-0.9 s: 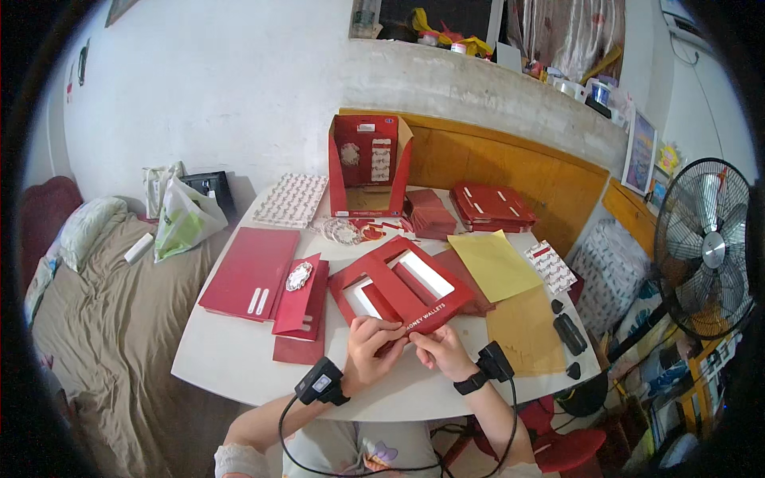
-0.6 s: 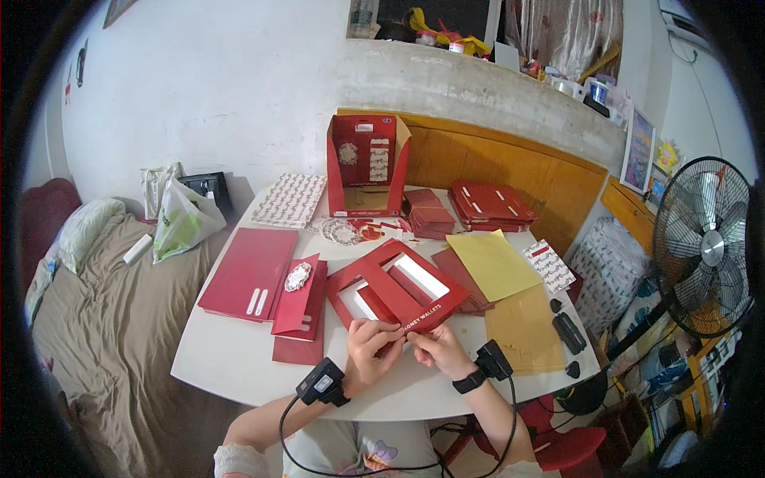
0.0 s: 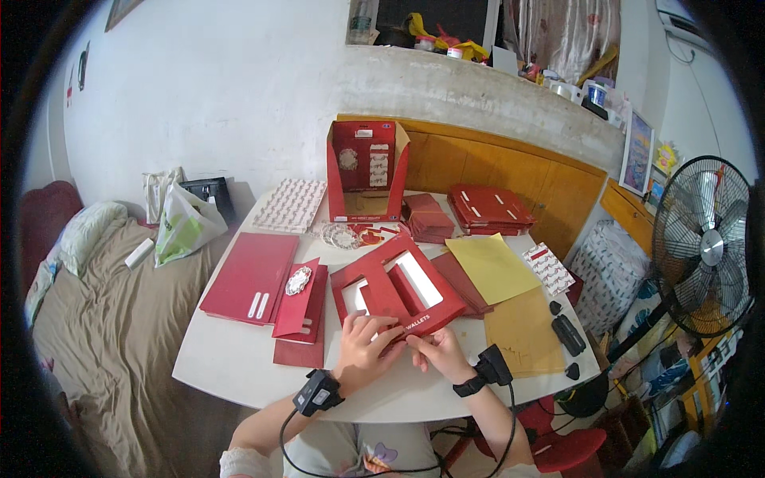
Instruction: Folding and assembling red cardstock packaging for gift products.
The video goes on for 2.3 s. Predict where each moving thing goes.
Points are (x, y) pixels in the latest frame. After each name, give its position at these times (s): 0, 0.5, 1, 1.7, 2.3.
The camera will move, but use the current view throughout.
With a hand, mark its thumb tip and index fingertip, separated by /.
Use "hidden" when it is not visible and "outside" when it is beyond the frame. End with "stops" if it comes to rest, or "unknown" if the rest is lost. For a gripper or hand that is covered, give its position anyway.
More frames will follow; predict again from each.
right hand: (407, 337)/(405, 338) (407, 339)/(404, 343) (418, 327)/(415, 332) (409, 341)/(413, 354) (415, 347)/(419, 365)

